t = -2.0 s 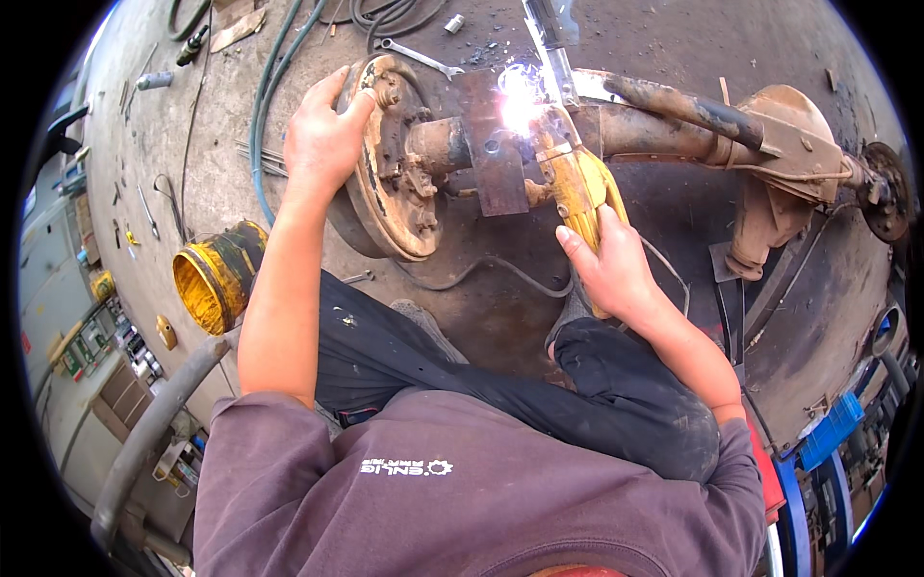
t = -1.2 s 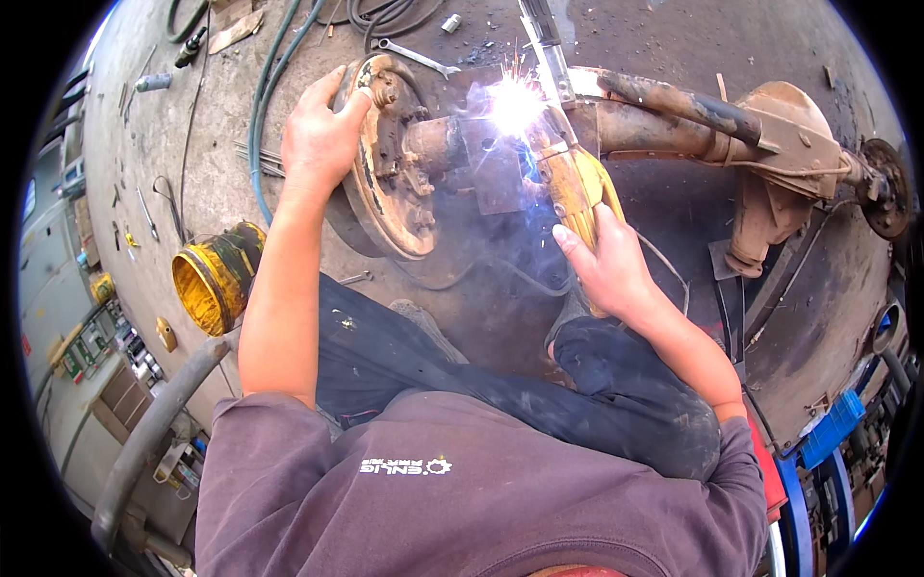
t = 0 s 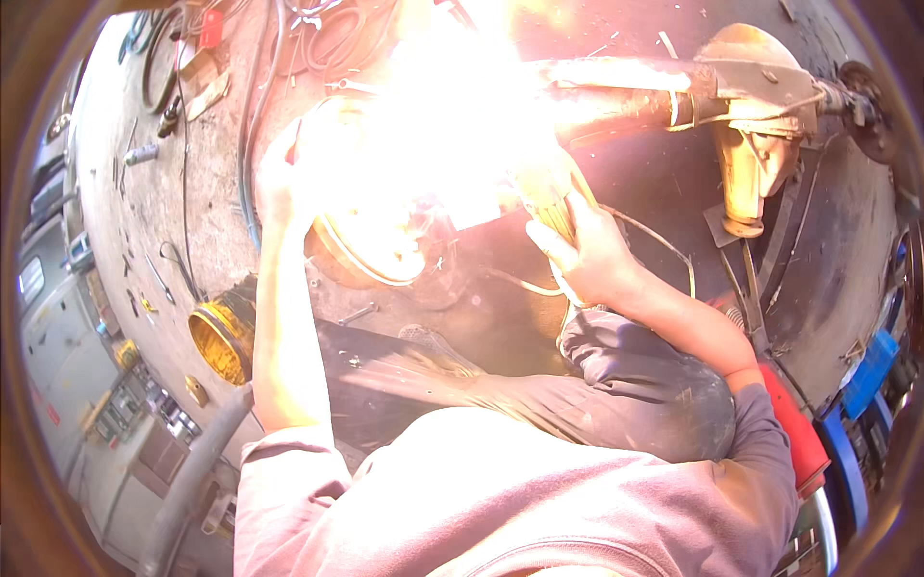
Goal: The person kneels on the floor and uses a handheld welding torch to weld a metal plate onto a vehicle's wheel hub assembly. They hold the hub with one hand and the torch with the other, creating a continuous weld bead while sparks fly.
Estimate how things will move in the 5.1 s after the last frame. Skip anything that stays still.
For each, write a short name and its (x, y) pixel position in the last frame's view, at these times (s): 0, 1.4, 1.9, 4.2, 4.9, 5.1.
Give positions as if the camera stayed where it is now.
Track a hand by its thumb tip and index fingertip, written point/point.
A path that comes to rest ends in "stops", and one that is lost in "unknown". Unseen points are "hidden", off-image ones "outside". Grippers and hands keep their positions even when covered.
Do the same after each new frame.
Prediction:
yellow welding electrode holder: (550, 195) (540, 181) (550, 183) (551, 185) (547, 176) (545, 178)

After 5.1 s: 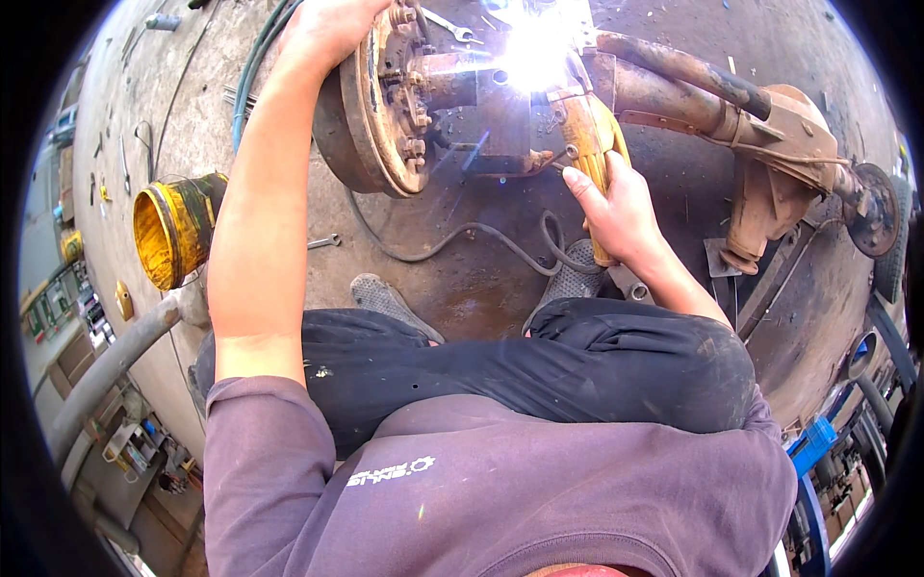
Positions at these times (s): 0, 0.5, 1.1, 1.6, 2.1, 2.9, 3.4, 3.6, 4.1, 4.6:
yellow welding electrode holder: (582, 137) (592, 147) (649, 221) (640, 230) (639, 230) (813, 314) (563, 286) (570, 294) (389, 117) (243, 30)
left hand: outside (372, 1)/outside (349, 7)/outside (340, 13)/(330, 2) (346, 12)/(340, 5) (412, 5)/outside (478, 459)/(503, 427) (480, 434)/(496, 403) (321, 309)/(362, 288) (317, 121)/(313, 133)
right hand: (569, 174)/(587, 170) (580, 174)/(585, 170) (626, 247)/(621, 236) (632, 239)/(615, 231) (636, 233)/(619, 228) (792, 322)/(788, 284) (516, 318)/(536, 302) (488, 318)/(552, 311) (328, 178)/(396, 146) (202, 91)/(273, 32)

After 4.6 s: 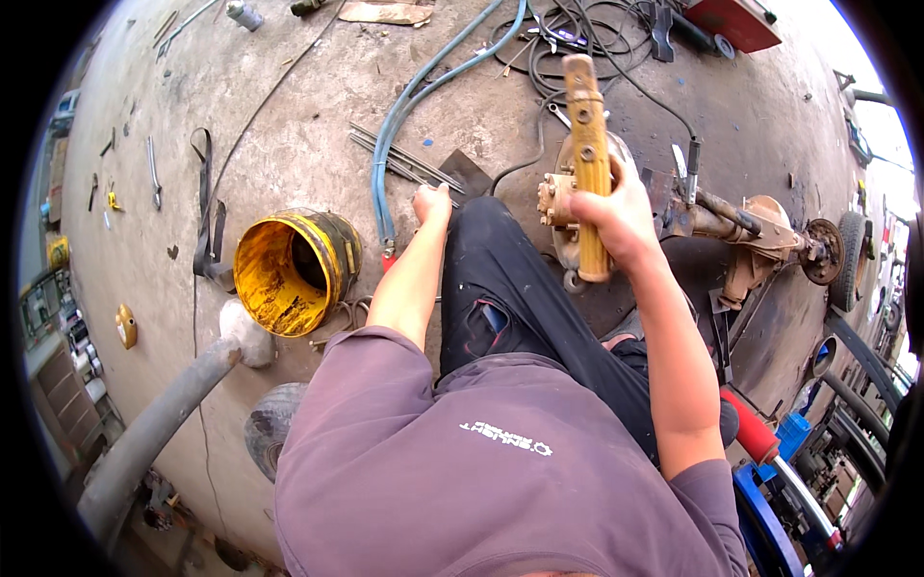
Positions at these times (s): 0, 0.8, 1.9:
yellow welding electrode holder: (591, 162) (639, 299) (610, 365)
thin gray welding rod: hidden (407, 191) (569, 259)
left hand: (443, 184)/(434, 193) (408, 182)/(406, 188) (570, 275)/(578, 284)
right hand: (568, 198)/(586, 163) (609, 339)/(643, 290) (612, 386)/(661, 367)

